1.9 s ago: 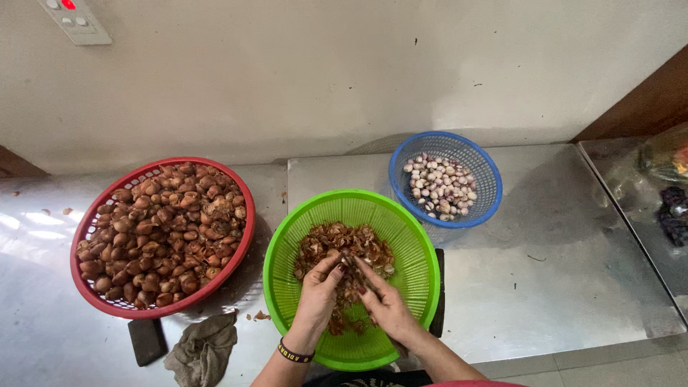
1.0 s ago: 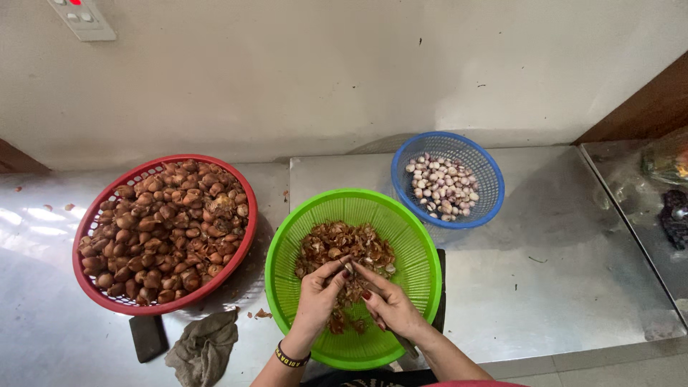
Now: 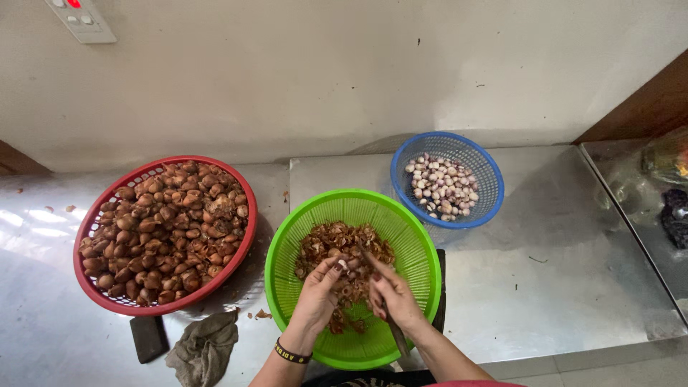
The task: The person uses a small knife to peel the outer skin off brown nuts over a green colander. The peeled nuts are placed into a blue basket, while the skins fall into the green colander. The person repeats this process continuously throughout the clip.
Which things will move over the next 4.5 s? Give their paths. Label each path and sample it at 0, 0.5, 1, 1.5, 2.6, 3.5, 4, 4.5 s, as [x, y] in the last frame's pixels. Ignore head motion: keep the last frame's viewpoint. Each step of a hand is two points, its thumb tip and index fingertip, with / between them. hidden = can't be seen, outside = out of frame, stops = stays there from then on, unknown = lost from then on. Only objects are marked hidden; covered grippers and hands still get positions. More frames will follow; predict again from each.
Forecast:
small dark knife: [383, 299] [372, 298] [384, 304] [374, 291] [369, 299] [366, 298] [364, 299] [376, 304]
left hand: [337, 268]/[344, 260] [341, 268]/[350, 263] [342, 270]/[352, 259] [356, 270]/[360, 283] [340, 268]/[342, 263] [338, 270]/[338, 265] [341, 274]/[334, 263] [341, 275]/[339, 261]
right hand: [374, 278]/[365, 251] [355, 295]/[354, 265] [374, 276]/[363, 260] [359, 292]/[354, 273] [358, 304]/[356, 267] [354, 294]/[354, 264] [351, 282]/[350, 256] [370, 287]/[359, 258]

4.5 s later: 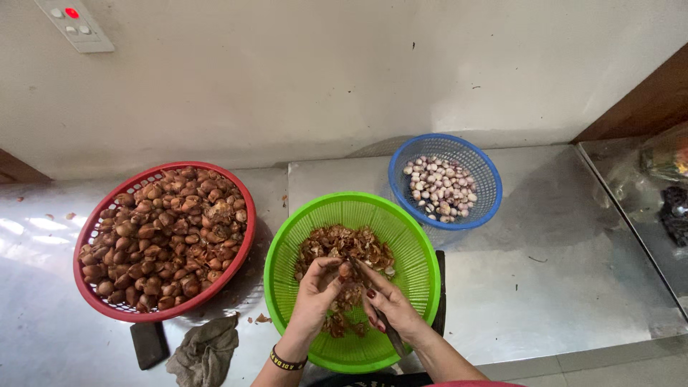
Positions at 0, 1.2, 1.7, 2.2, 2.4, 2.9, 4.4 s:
small dark knife: [376, 306] [365, 303] [369, 296] [373, 294] [388, 296] [364, 305] [373, 297]
left hand: [341, 278]/[339, 264] [347, 273]/[346, 263] [341, 266]/[351, 258] [338, 269]/[341, 264] [330, 269]/[335, 263] [331, 271]/[342, 265] [340, 265]/[342, 263]
right hand: [370, 290]/[359, 261] [356, 283]/[354, 258] [369, 278]/[358, 286] [378, 272]/[364, 263] [380, 271]/[379, 249] [353, 309]/[353, 268] [372, 275]/[356, 265]

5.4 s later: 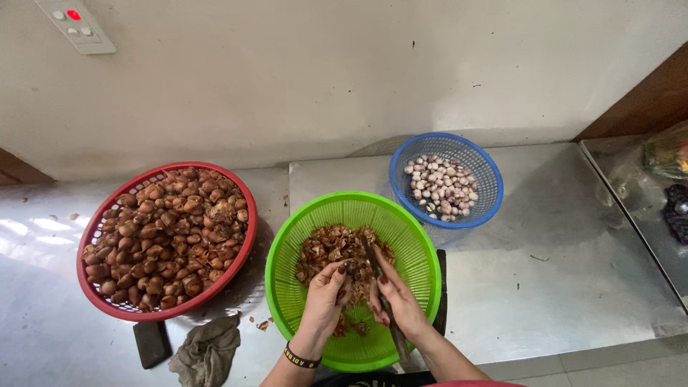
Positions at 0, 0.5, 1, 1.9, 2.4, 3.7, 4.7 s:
small dark knife: [384, 298] [381, 316] [380, 307] [374, 302] [386, 307] [385, 316] [383, 305]
left hand: [342, 269]/[350, 264] [352, 279]/[354, 274] [346, 275]/[349, 271] stops
right hand: [383, 281]/[373, 253] [370, 289]/[359, 273] [376, 286]/[361, 266] [365, 302]/[358, 269] [375, 285]/[366, 258] [370, 289]/[360, 266] [378, 284]/[361, 263]

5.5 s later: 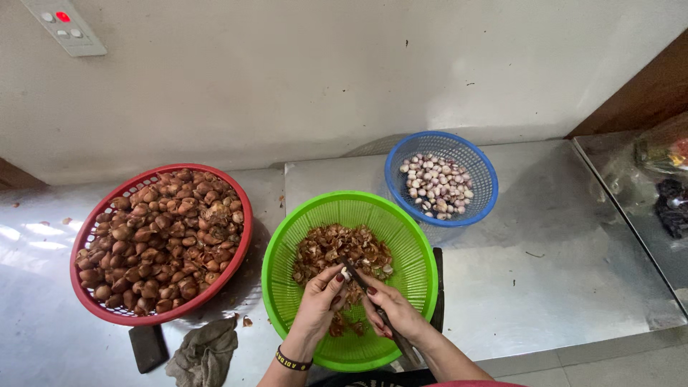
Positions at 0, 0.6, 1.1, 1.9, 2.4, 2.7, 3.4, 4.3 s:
small dark knife: [378, 307] [376, 313] [384, 304] [435, 224] [368, 305] [376, 299] [376, 305] [376, 309]
left hand: [339, 277]/[346, 267] [340, 273]/[340, 270] [334, 271]/[340, 267] [338, 277]/[345, 264] [331, 265]/[340, 245] [344, 272]/[344, 257] [337, 273]/[342, 262] [341, 279]/[347, 275]
right hand: [372, 290]/[354, 270] [361, 296]/[355, 266] [375, 279]/[362, 259] [409, 198]/[435, 165] [352, 298]/[343, 267] [370, 281]/[357, 259] [365, 285]/[352, 262] [358, 299]/[352, 268]

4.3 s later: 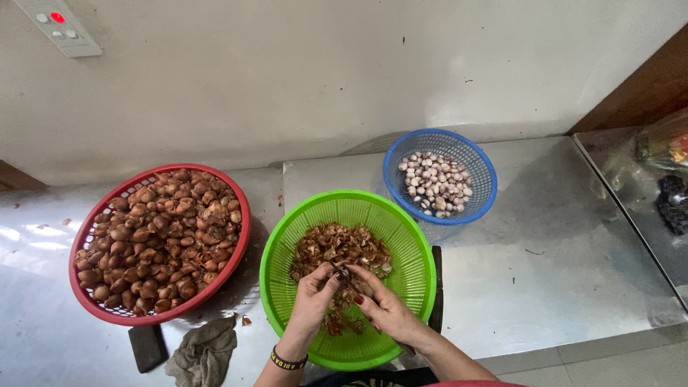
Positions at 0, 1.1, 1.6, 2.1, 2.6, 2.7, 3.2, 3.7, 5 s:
right hand: [357, 298]/[351, 266] [371, 282]/[358, 262] [355, 296]/[351, 264] [366, 289]/[351, 265] [367, 284]/[352, 264] [370, 283]/[353, 264] [370, 286]/[353, 269] [366, 298]/[357, 267] [366, 287]/[352, 268]

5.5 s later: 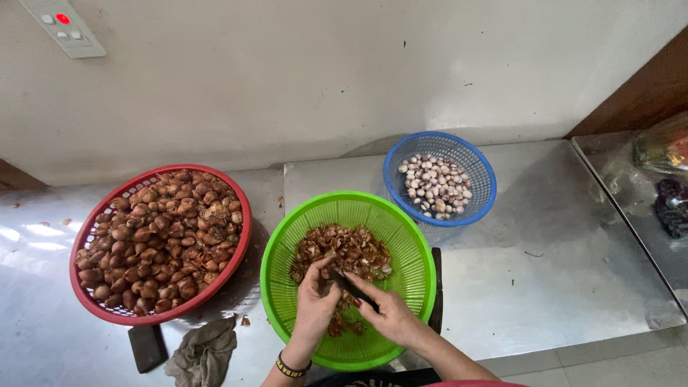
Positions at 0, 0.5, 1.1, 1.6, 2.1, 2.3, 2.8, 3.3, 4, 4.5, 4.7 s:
small dark knife: [368, 301] [380, 304] [379, 283] [426, 219] [375, 276] [386, 290] [407, 302] [376, 297] [378, 293] [375, 293] [375, 299]
reddish-brown shallot: hidden hidden hidden hidden [311, 253] [338, 268] [341, 269] [338, 267] [348, 260] stops
round brown shallot: hidden hidden hidden hidden hidden hidden [374, 275] [353, 292] stops
left hand: [339, 285]/[336, 258] [335, 272]/[335, 262] [355, 276]/[350, 261] [228, 233]/[205, 218] [312, 261]/[305, 244] [347, 276]/[343, 262] [339, 268]/[342, 256] [345, 268]/[346, 259] [342, 265]/[346, 251] [349, 266]/[349, 247] [348, 267]/[349, 247]
right hand: [362, 306]/[351, 273] [375, 281]/[363, 264] [367, 287]/[368, 269] [412, 214]/[416, 188] [346, 260]/[345, 235] [351, 268]/[353, 252] [375, 279]/[373, 261] [363, 296]/[362, 260] [372, 274]/[362, 259] [374, 273]/[361, 258] [369, 278]/[361, 258]

